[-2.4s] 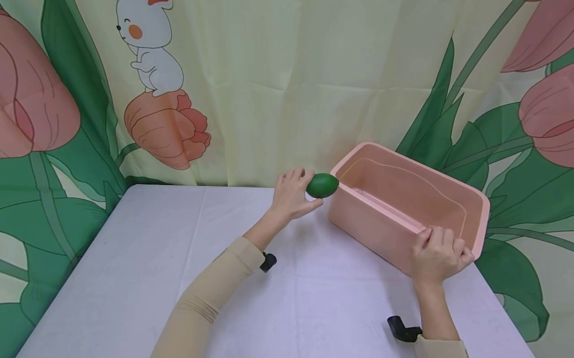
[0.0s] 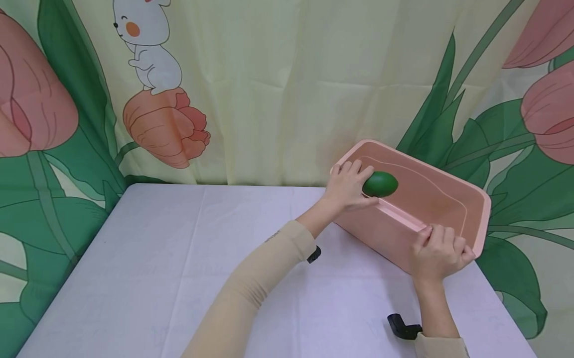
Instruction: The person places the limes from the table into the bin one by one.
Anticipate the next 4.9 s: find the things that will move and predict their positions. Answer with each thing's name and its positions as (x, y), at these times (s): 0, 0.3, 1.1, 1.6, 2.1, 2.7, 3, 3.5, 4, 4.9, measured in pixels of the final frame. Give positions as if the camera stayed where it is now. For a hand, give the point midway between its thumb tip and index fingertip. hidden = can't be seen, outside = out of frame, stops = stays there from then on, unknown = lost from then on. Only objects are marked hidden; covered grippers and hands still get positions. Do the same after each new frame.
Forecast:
green lime: (380, 184) (386, 186) (397, 189) (398, 190) (398, 193) (410, 217) stops
left hand: (380, 185) (387, 186) (398, 188) (399, 190) (402, 193) (400, 191) (400, 192) (397, 191) (382, 189) (346, 198)

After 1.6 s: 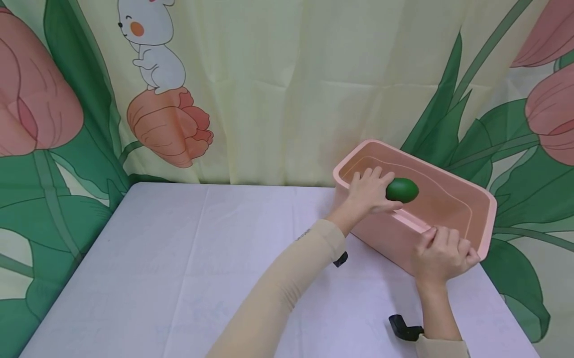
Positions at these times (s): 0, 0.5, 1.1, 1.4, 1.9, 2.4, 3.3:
green lime: (402, 191) (402, 194) (414, 219) stops
left hand: (402, 190) (405, 193) (403, 192) (403, 193) (400, 191) (385, 190) (349, 199)

